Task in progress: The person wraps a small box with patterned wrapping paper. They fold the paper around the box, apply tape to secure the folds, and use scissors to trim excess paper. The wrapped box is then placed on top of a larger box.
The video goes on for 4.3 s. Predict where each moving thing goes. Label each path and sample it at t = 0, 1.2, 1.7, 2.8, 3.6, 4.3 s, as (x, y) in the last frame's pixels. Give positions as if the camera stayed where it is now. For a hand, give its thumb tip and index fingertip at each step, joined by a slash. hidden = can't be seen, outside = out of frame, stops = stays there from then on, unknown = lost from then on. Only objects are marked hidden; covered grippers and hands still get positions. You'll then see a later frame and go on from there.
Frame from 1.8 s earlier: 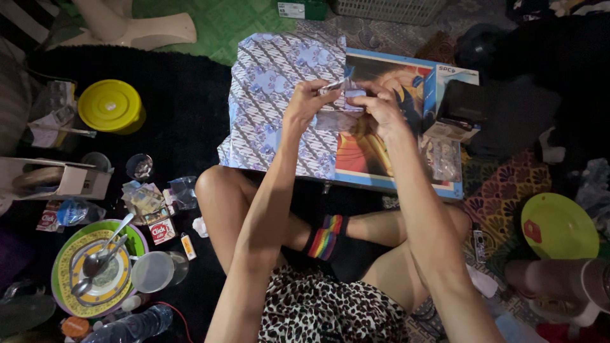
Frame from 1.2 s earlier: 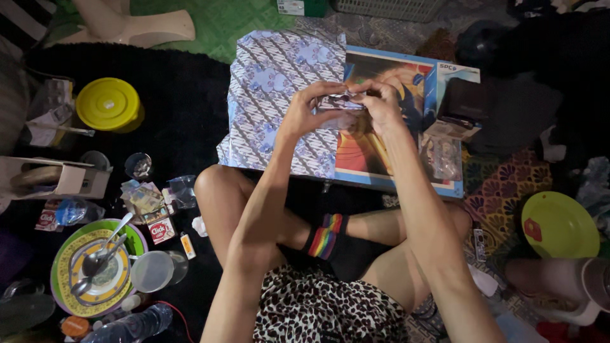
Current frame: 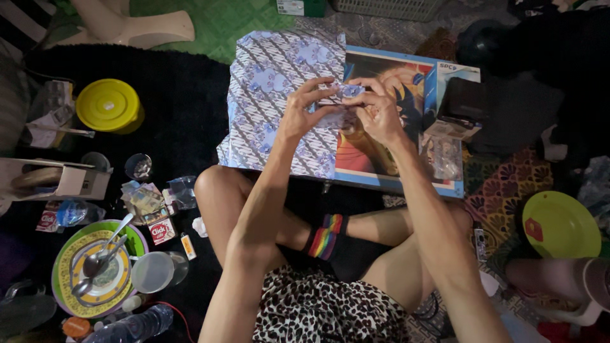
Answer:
small box in blue patterned wrapping paper: (339, 97) (329, 128) (329, 133) (332, 147) stops
small yellowish tape roll: hidden (396, 126) (352, 111) (344, 115) stops
left hand: (336, 111)/(336, 89) (325, 96)/(322, 92) (325, 108)/(323, 101) (343, 129)/(336, 103) (340, 129)/(340, 108) (339, 129)/(338, 108)
right hand: (359, 111)/(345, 104) (394, 129)/(395, 123) (352, 120)/(357, 111) (349, 122)/(350, 117) stops

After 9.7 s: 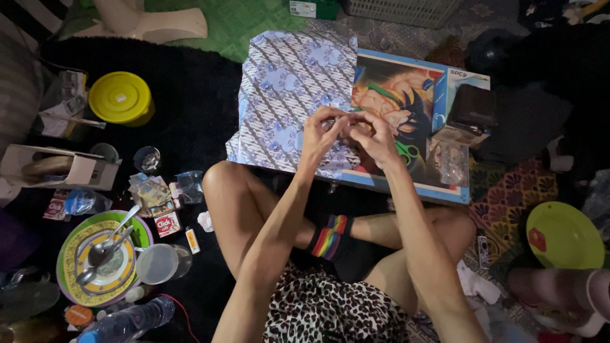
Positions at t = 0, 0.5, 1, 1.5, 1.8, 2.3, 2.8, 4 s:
small box in blue patterned wrapping paper: (339, 148) (339, 148) (339, 148) (337, 135) (339, 135) (342, 125) (350, 117) (349, 110)
small yellowish tape roll: (350, 130) (352, 134) (363, 131) (358, 128) (356, 130) hidden hidden hidden
left hand: (345, 118)/(345, 114) (347, 119)/(344, 117) (330, 103)/(312, 94) (334, 113)/(317, 110) (333, 112)/(320, 107) (337, 103)/(325, 99) (342, 107)/(332, 101) (337, 107)/(326, 88)
right hand: (352, 130)/(348, 120) (353, 122)/(348, 124) (366, 118)/(363, 122) (357, 119)/(353, 125) (354, 119)/(352, 125) (358, 117)/(359, 117) (362, 122)/(363, 122) (355, 121)/(356, 122)

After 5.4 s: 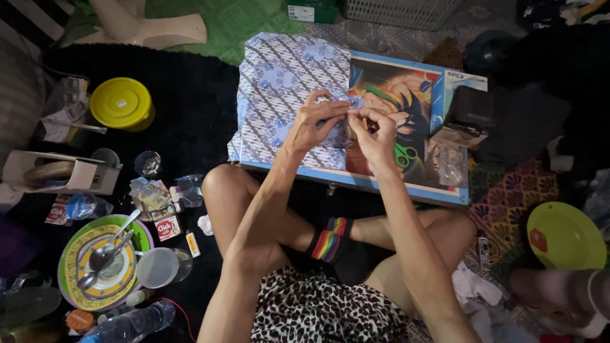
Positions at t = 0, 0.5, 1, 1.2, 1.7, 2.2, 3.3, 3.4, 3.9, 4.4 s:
left hand: (342, 119)/(346, 110) (339, 118)/(344, 109) (339, 118)/(342, 109) (337, 119)/(342, 112) (336, 119)/(339, 111) (335, 120)/(339, 111) (335, 124)/(338, 117) (335, 124)/(338, 116) (341, 125)/(335, 97) (347, 131)/(345, 109)
right hand: (350, 117)/(350, 116) (349, 114)/(352, 110) (351, 112)/(351, 108) (350, 111)/(348, 107) (346, 109)/(347, 106) (345, 109)/(346, 108) (350, 107)/(349, 99) (351, 108)/(350, 101) (390, 150)/(397, 138) (405, 157)/(407, 142)

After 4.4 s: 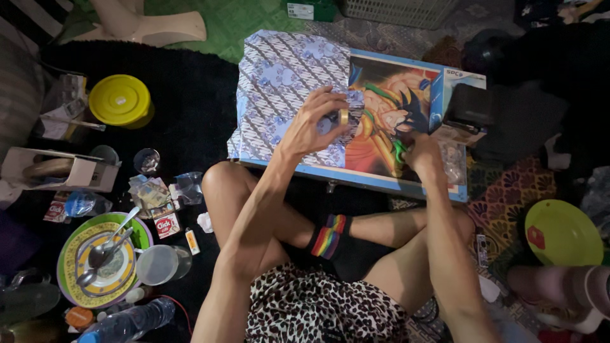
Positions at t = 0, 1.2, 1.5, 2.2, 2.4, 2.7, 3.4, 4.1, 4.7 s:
small yellowish tape roll: (343, 117) (341, 120) (342, 119) (341, 122) (341, 124) (341, 124) (331, 117) stops
green-handled scissors: (399, 149) (386, 117) (386, 113) (376, 111) (373, 113) (369, 115) (385, 136) hidden hidden
left hand: (348, 129)/(346, 107) (343, 134)/(345, 111) (344, 136)/(343, 112) (344, 141)/(343, 113) (344, 141)/(344, 114) (345, 141)/(343, 113) (333, 127)/(333, 100) stops
right hand: (404, 156)/(407, 141) (399, 109)/(386, 114) (398, 105)/(384, 108) (387, 105)/(379, 108) (381, 112)/(377, 114) (379, 113)/(374, 114) (388, 134)/(384, 130) (347, 114)/(346, 106) (355, 124)/(341, 112)

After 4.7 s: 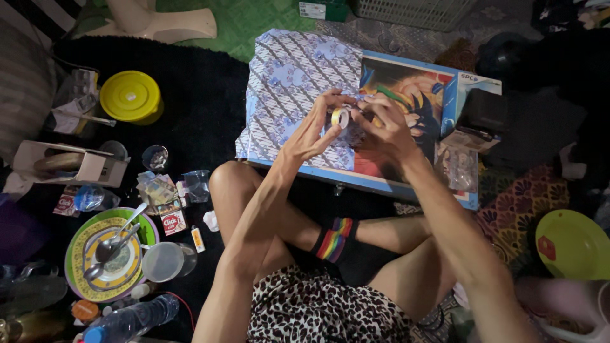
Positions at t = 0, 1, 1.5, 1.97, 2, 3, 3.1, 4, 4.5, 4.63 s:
small box in blue patterned wrapping paper: (351, 107) (353, 104) (352, 107) (351, 105) (350, 106) (348, 130) (353, 132) (349, 127) (362, 137) (360, 140)
small yellowish tape roll: (340, 118) (344, 116) (387, 119) (400, 132) (397, 130) (399, 131) (399, 131) hidden hidden hidden
left hand: (343, 127)/(345, 100) (350, 130)/(344, 102) (347, 127)/(349, 97) (346, 122)/(334, 104) (345, 121)/(334, 108) (327, 139)/(309, 101) (318, 130)/(313, 102) (330, 135)/(316, 117) (317, 149)/(337, 139) (325, 151)/(340, 144)
right hand: (364, 125)/(351, 114) (365, 127)/(368, 120) (379, 125)/(393, 115) (382, 131)/(401, 115) (378, 130)/(395, 112) (377, 141)/(389, 118) (381, 143)/(389, 124) (362, 143)/(380, 118) (410, 152)/(394, 121) (407, 139)/(394, 120)

